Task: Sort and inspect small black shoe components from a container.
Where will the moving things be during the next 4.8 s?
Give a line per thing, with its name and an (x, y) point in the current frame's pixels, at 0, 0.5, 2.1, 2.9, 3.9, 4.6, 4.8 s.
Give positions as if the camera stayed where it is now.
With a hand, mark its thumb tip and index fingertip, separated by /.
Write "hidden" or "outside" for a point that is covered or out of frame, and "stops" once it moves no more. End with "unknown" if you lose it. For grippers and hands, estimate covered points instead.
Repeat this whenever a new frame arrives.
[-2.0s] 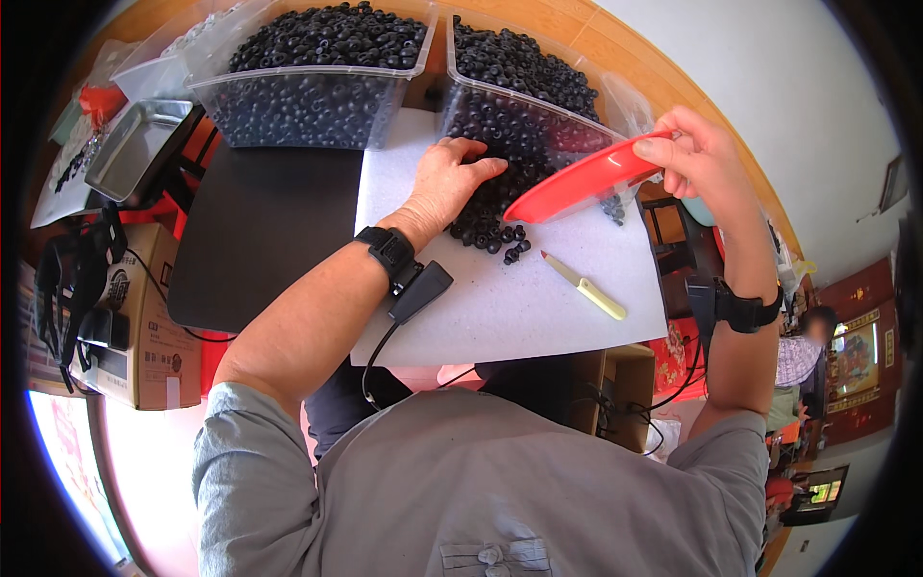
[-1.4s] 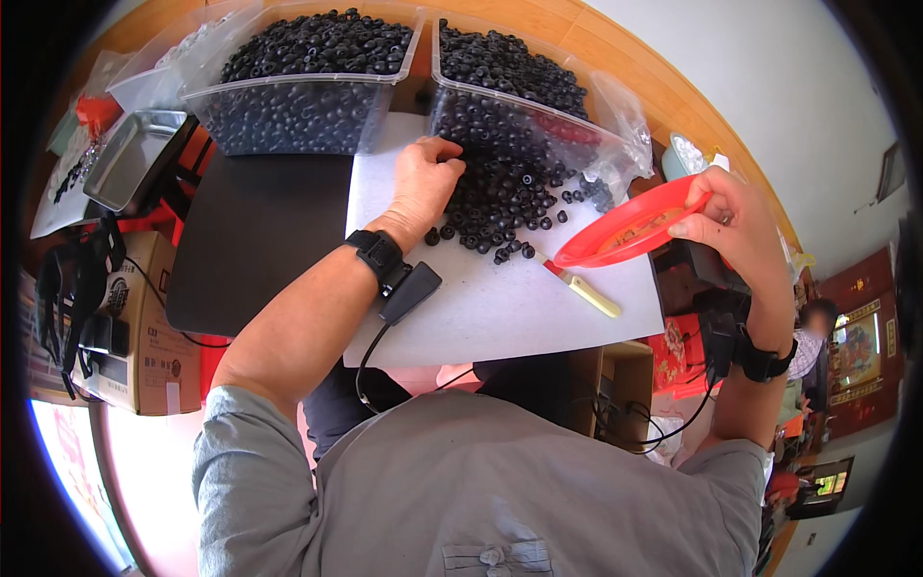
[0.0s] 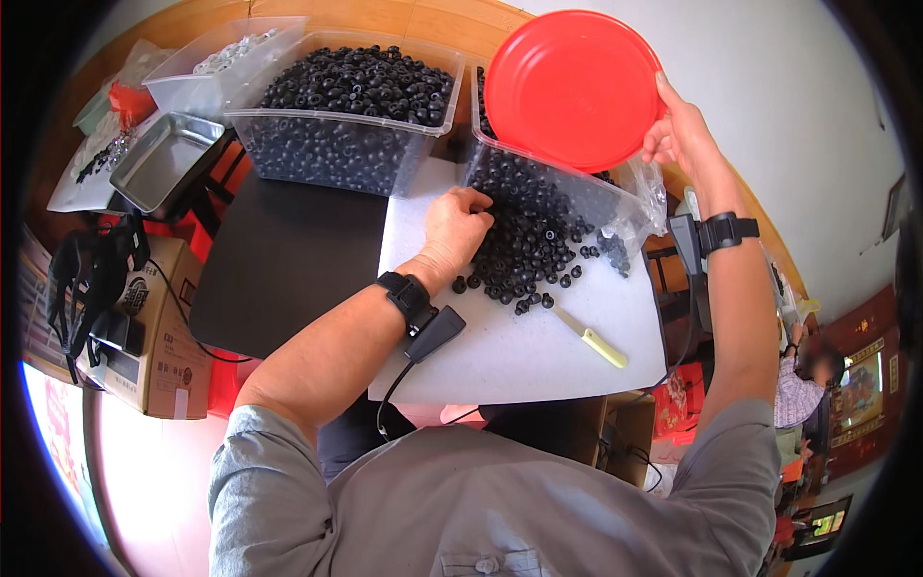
red plastic plate: (574, 91) (599, 138) (577, 150) (599, 153) (674, 261) (599, 251) (594, 241)
scoopful of small black components: hidden hidden hidden (570, 130) (630, 215) (549, 233) (543, 227)
left hand: (486, 217)/(484, 201) (485, 219)/(486, 207) (485, 222)/(486, 211) (487, 222)/(484, 209) (494, 195)/(486, 201) (520, 204)/(500, 202) (518, 209)/(499, 202)
right hand: (658, 72)/(638, 109) (670, 127)/(666, 148) (594, 157)/(610, 158) (603, 180)/(624, 179) (724, 321)/(734, 307) (657, 273)/(666, 262) (652, 243)/(661, 239)

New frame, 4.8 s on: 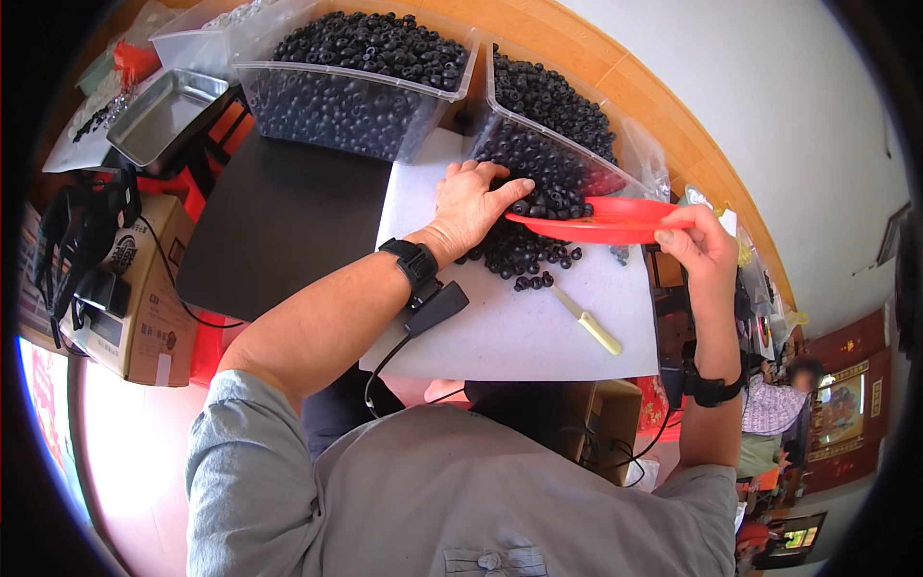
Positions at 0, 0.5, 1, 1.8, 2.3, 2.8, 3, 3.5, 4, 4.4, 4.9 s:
red plastic plate: (600, 222) (592, 183) (593, 181) (606, 189) (616, 199) (647, 207) (653, 232) (630, 282) (520, 287) (347, 243) (291, 215)
left hand: (524, 185)/(503, 178) (516, 175)/(499, 176) (506, 186)/(492, 175) (503, 193)/(485, 174) (495, 180)/(477, 165) (482, 176)/(473, 167) (473, 169)/(466, 164) (447, 152)/(448, 147) (385, 217)/(399, 218) (247, 245)/(243, 207) (212, 220)/(207, 194)
right hand: (658, 229)/(666, 227) (656, 154)/(658, 166) (666, 142)/(668, 172) (686, 154)/(676, 179) (701, 167)/(683, 188) (736, 212)/(710, 226) (742, 255)/(712, 258) (718, 318)/(695, 306) (592, 354)/(604, 320) (575, 326)/(580, 307) (599, 317)/(597, 312)

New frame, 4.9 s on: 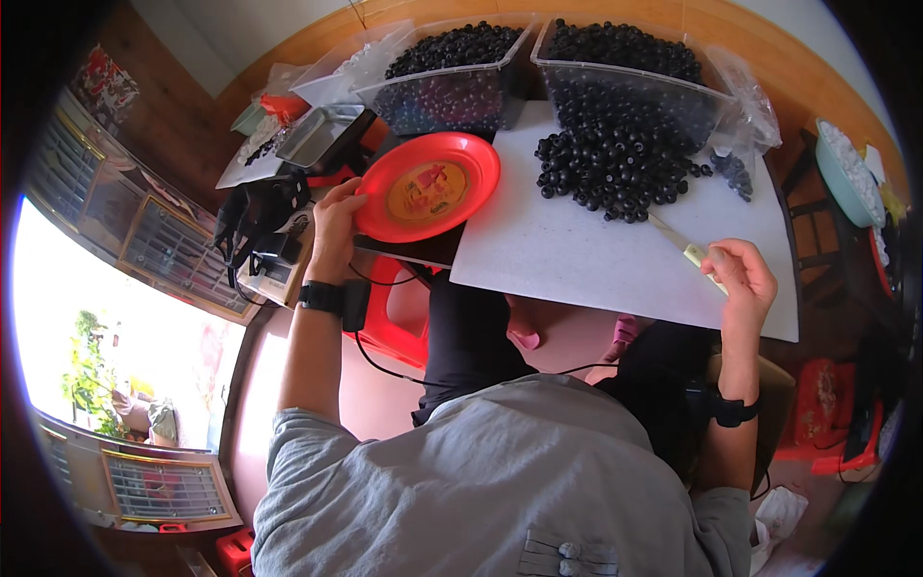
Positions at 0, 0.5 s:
left hand: (361, 193)/(358, 178) (416, 160)/(412, 132)
right hand: (709, 252)/(709, 249) (740, 243)/(740, 244)

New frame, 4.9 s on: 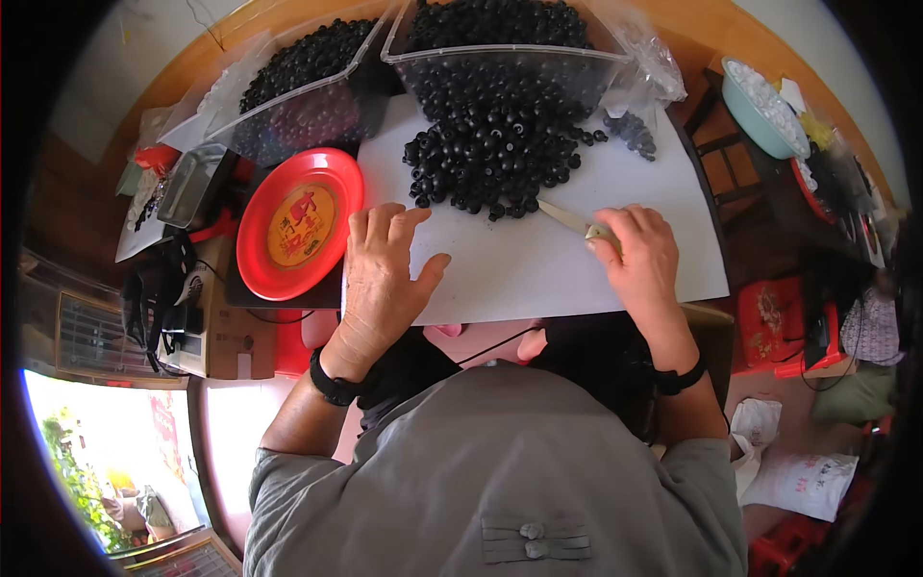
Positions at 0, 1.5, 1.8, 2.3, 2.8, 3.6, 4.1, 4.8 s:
small knife with pale yellow handle: (593, 231) (600, 185) (592, 197) (634, 203) (653, 190) (593, 235) (588, 231) (532, 242)
small black shoe component: hidden hidden hidden hidden (420, 165) (420, 232) (405, 230) (397, 223)
left hand: (436, 261)/(426, 217) (451, 189)/(422, 142) (457, 187)/(430, 139) (434, 176)/(427, 150) (415, 176)/(411, 160) (413, 241)/(420, 229) (407, 234)/(406, 226) (396, 230)/(401, 213)
right hand: (598, 239)/(605, 220) (587, 174)/(592, 151) (579, 185)/(585, 161) (634, 204)/(636, 188) (648, 201)/(651, 185) (596, 240)/(597, 220) (578, 234)/(589, 231) (523, 251)/(536, 244)

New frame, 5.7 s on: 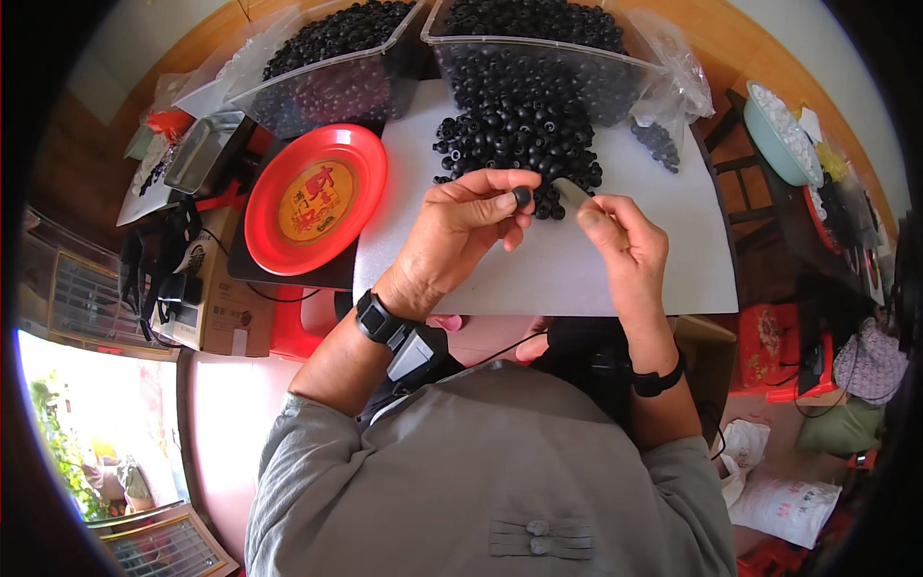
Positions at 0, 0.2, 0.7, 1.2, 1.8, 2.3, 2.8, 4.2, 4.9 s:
small knife with pale yellow handle: (586, 208) (575, 212) (554, 224) (550, 229) (560, 224) (572, 215) (563, 224) (591, 216) (573, 223)
small black shoe component: (522, 196) (526, 204) (523, 214) (524, 220) (523, 222) (521, 217) (523, 221) (341, 210) (341, 210)
left hand: (512, 192)/(531, 180) (514, 200)/(534, 190) (512, 209)/(533, 196) (512, 216)/(535, 203) (510, 218)/(535, 206) (510, 214)/(535, 201) (516, 224)/(539, 199) (457, 200)/(455, 185) (478, 244)/(493, 215)
right hand: (579, 213)/(591, 215) (571, 212)/(581, 204) (559, 232)/(557, 206) (562, 234)/(557, 209) (563, 230)/(560, 209) (571, 219)/(582, 215) (560, 224)/(577, 235) (591, 217)/(596, 225) (577, 226)/(588, 232)

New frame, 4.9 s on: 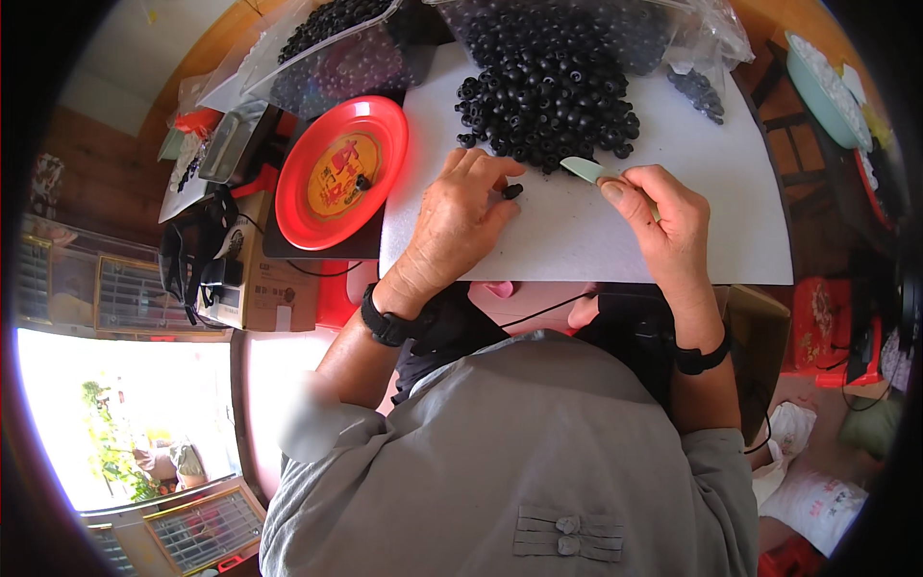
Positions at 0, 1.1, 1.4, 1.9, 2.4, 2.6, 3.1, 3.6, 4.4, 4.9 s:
small knife with pale yellow handle: (606, 179) (606, 188) (599, 194) (592, 194) (586, 194) (569, 222) (594, 194) (586, 198) (601, 197) (596, 194)
small black shoe component: (512, 190) (550, 193) (550, 194) (542, 195) (535, 195) (534, 193) (537, 198) (536, 197) (343, 165) (349, 164)
left hand: (506, 206)/(519, 175) (551, 199)/(565, 179) (551, 203)/(571, 177) (537, 196)/(560, 174) (533, 196)/(557, 176) (530, 192)/(554, 175) (535, 197)/(561, 175) (534, 198)/(561, 181) (349, 166)/(352, 146) (441, 328)/(445, 321)
right hand: (609, 182)/(623, 188) (602, 193)/(624, 199) (598, 198)/(619, 203) (593, 198)/(616, 202) (585, 201)/(607, 203) (576, 216)/(596, 213) (592, 198)/(612, 202) (588, 201)/(607, 204) (599, 197)/(619, 203) (596, 199)/(618, 203)

